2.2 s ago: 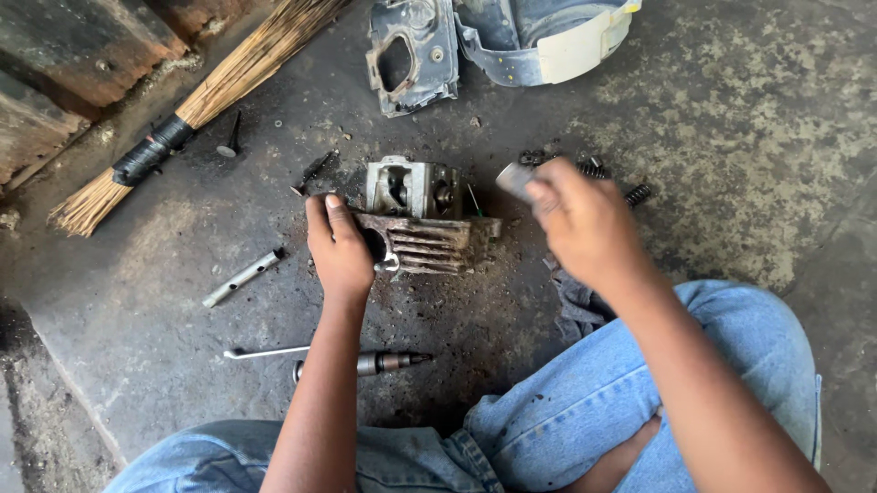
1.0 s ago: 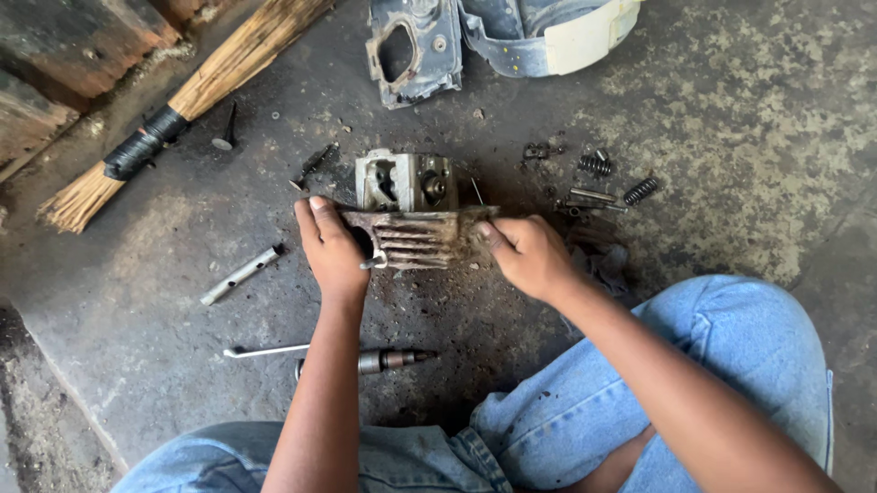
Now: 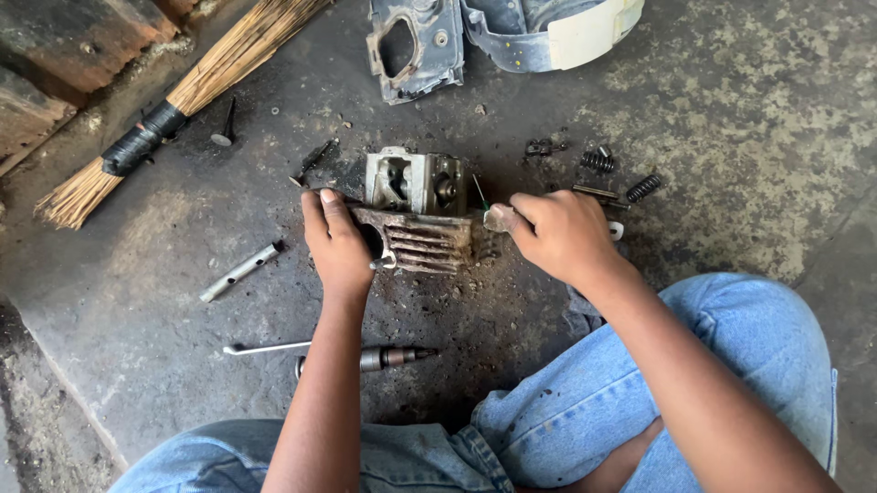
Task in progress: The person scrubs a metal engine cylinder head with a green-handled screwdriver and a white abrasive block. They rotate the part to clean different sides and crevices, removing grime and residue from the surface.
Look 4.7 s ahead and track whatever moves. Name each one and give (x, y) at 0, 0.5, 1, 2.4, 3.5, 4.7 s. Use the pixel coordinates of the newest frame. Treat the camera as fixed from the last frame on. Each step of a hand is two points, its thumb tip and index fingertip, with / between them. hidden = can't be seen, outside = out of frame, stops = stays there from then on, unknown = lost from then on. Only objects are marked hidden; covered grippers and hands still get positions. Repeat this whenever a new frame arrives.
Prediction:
finned metal cylinder head: (415, 216) (414, 208) (415, 203) (442, 206) (388, 187) (396, 189)
flat silver metal scraper blade: (551, 223) (535, 227) (506, 216) (557, 226) (535, 206) (505, 221)
left hand: (324, 191)/(328, 191) (323, 195)/(335, 207) (325, 194)/(332, 204) (365, 194)/(357, 203) (301, 215)/(324, 224) (308, 225)/(303, 226)
right hand: (497, 210)/(521, 223) (484, 207)/(497, 231) (498, 204)/(509, 226) (547, 187)/(539, 189) (520, 184)/(522, 174) (505, 186)/(494, 182)

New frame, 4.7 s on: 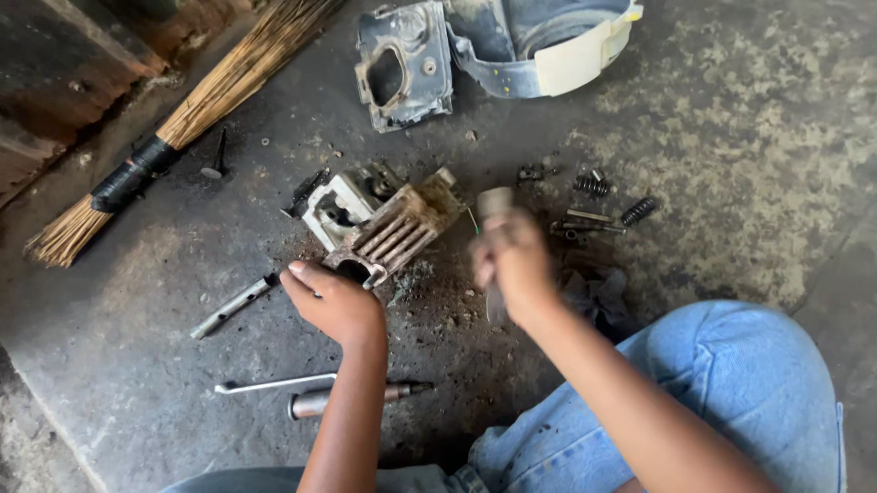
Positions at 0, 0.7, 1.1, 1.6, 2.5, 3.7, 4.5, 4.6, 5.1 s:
finned metal cylinder head: (384, 222) (371, 226) (381, 225) (413, 237) (432, 240) (452, 171) (505, 223) (494, 219) (439, 227)
flat silver metal scraper blade: (495, 255) (503, 250) (526, 239) (501, 276) (516, 265) (533, 227) (564, 215) (550, 207) (496, 201)
left hand: (293, 263)/(289, 262) (292, 273)/(291, 268) (299, 263)/(304, 263) (321, 243)/(333, 257) (353, 232)/(353, 250) (616, 108)/(574, 102) (500, 153)/(477, 182) (471, 169)/(450, 195) (485, 307)/(432, 199)
right hand: (494, 219)/(484, 215) (500, 211)/(497, 207) (511, 209)/(512, 209) (480, 248)/(485, 235) (522, 236)/(512, 230) (546, 203)/(559, 187) (564, 232)/(561, 221) (551, 224)/(546, 210) (511, 215)/(505, 197)

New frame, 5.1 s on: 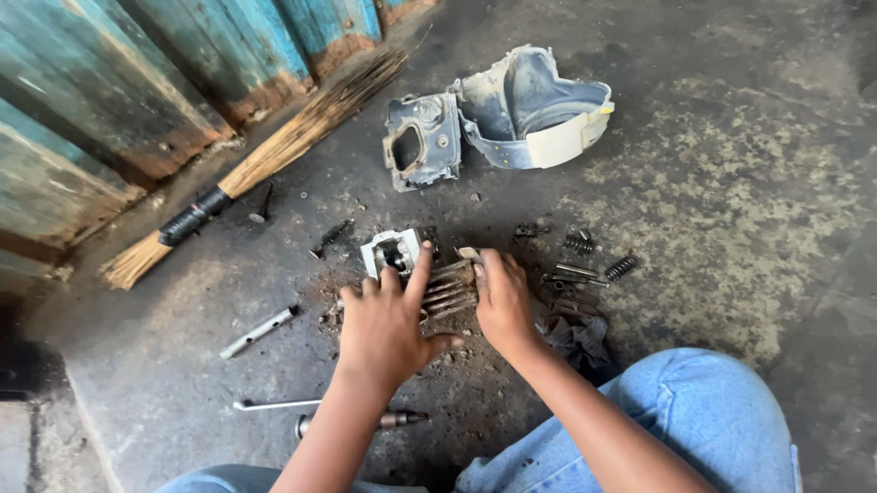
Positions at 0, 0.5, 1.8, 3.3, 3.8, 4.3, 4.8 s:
finned metal cylinder head: (422, 278) (380, 305) (372, 301) (389, 300) (406, 308) (411, 308) (404, 292)
flat silver metal scraper blade: (471, 260) (408, 274) (500, 276) (467, 330) (528, 349) (533, 336) (483, 312)
left hand: (454, 346)/(416, 255) (431, 354)/(385, 320) (399, 345)/(369, 293) (415, 355)/(394, 295) (443, 362)/(426, 311) (454, 368)/(440, 313) (422, 346)/(404, 289)
right hand: (484, 272)/(478, 257) (426, 300)/(421, 290) (479, 256)/(479, 278) (446, 342)/(452, 325) (482, 333)/(480, 322) (496, 321)/(496, 300) (472, 325)/(463, 311)

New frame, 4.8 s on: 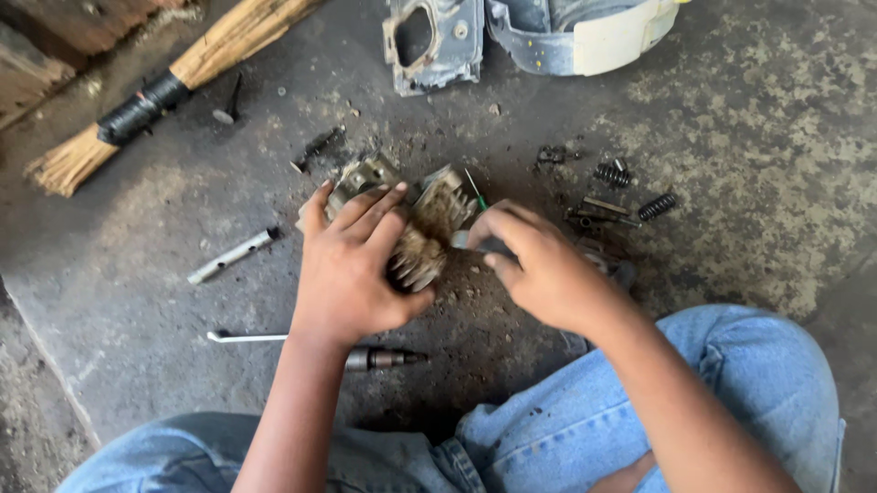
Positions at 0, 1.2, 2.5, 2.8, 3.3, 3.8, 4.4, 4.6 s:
finned metal cylinder head: (404, 219) (389, 221) (387, 226) (386, 225) (371, 211) (379, 206) (390, 208) (373, 199)
flat silver metal scraper blade: (504, 248) (502, 259) (508, 287) (505, 272) (448, 265) (448, 256) (444, 274) (487, 273)
left hand: (426, 287)/(405, 215) (429, 284)/(398, 211) (433, 287)/(399, 227) (437, 285)/(402, 224) (406, 278)/(375, 200) (427, 265)/(394, 198) (428, 263)/(399, 201) (417, 253)/(377, 201)
right hand: (489, 262)/(478, 245) (469, 260)/(442, 245) (472, 285)/(447, 262) (459, 271)/(434, 249) (440, 286)/(411, 249) (443, 279)/(428, 242) (436, 288)/(454, 244) (476, 252)/(488, 220)

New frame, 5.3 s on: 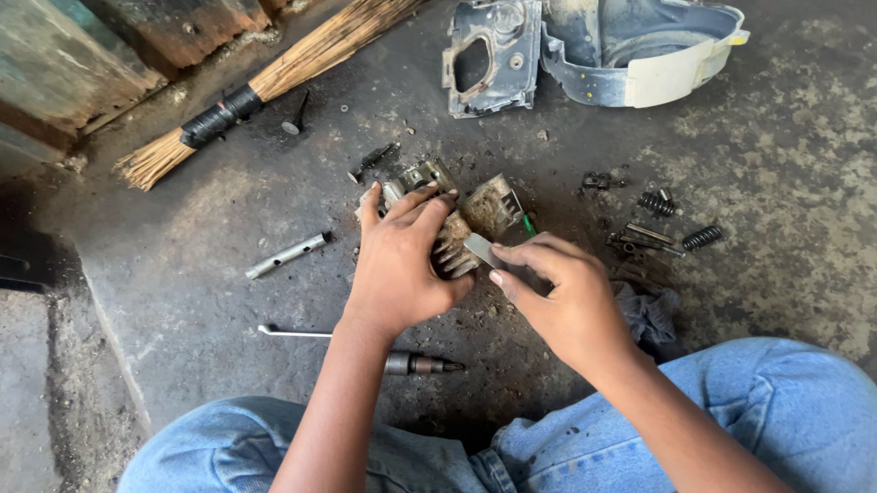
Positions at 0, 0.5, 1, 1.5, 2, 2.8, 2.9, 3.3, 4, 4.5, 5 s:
finned metal cylinder head: (443, 215) (440, 217) (429, 212) (443, 220) (443, 228) (440, 222) (445, 224) (445, 229) (461, 231) (455, 227) (462, 230)
flat silver metal scraper blade: (507, 264) (532, 259) (513, 265) (518, 277) (796, 169) (527, 259) (516, 269) (550, 249) (548, 263) (556, 241) (562, 246)
left hand: (466, 283)/(446, 206) (468, 275)/(443, 202) (450, 267)/(428, 212) (468, 280)/(451, 209) (467, 290)/(451, 217) (457, 281)/(441, 210) (463, 286)/(448, 219) (471, 290)/(453, 221) (487, 296)/(477, 226) (485, 293)/(473, 228) (500, 297)/(491, 231)
right hand: (496, 278)/(497, 250) (512, 254)/(514, 224) (487, 265)/(494, 225) (487, 275)/(496, 241) (771, 124)/(785, 121) (506, 267)/(509, 268) (510, 265)/(512, 269) (524, 246)/(528, 251) (524, 253)/(518, 267) (530, 236)/(525, 258) (538, 249)/(535, 260)

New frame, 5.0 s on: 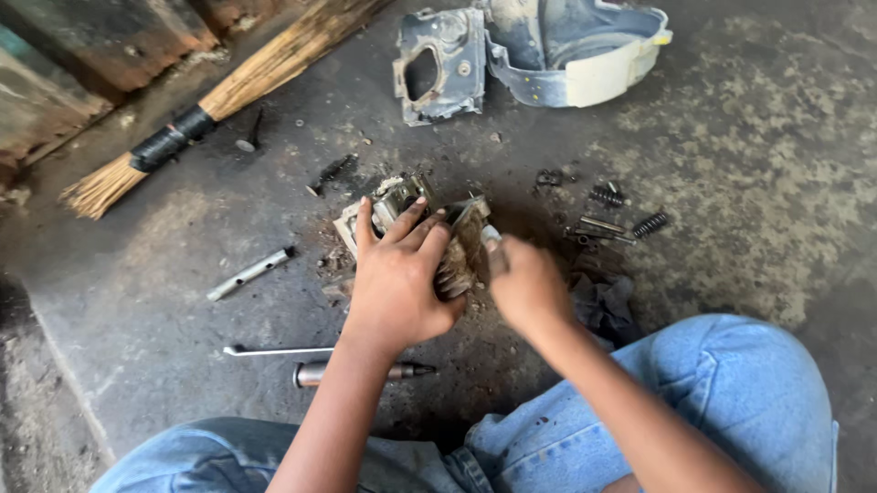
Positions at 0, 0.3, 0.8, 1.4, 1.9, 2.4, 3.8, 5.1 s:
finned metal cylinder head: (414, 234) (420, 231) (415, 232) (386, 227) (364, 224) (376, 232) (406, 232) (405, 226)
flat silver metal scraper blade: (493, 241) (501, 242) (604, 259) (541, 284) stops
green-handled screwdriver: (484, 219) (484, 219) (484, 219) (491, 211) (470, 226) (462, 248) (506, 241) (514, 223)
left hand: (456, 296)/(442, 233) (465, 290)/(442, 224) (427, 282)/(418, 231) (394, 287)/(386, 218) (364, 281)/(339, 209) (359, 287)/(368, 214) (435, 289)/(412, 218) (436, 276)/(403, 205)
right hand: (492, 246)/(492, 257) (488, 238)/(488, 243) (524, 238)/(546, 218) (519, 225)/(503, 204) (480, 227)/(478, 221) (466, 247)/(472, 246) (587, 138)/(552, 198) (589, 184)/(572, 216)

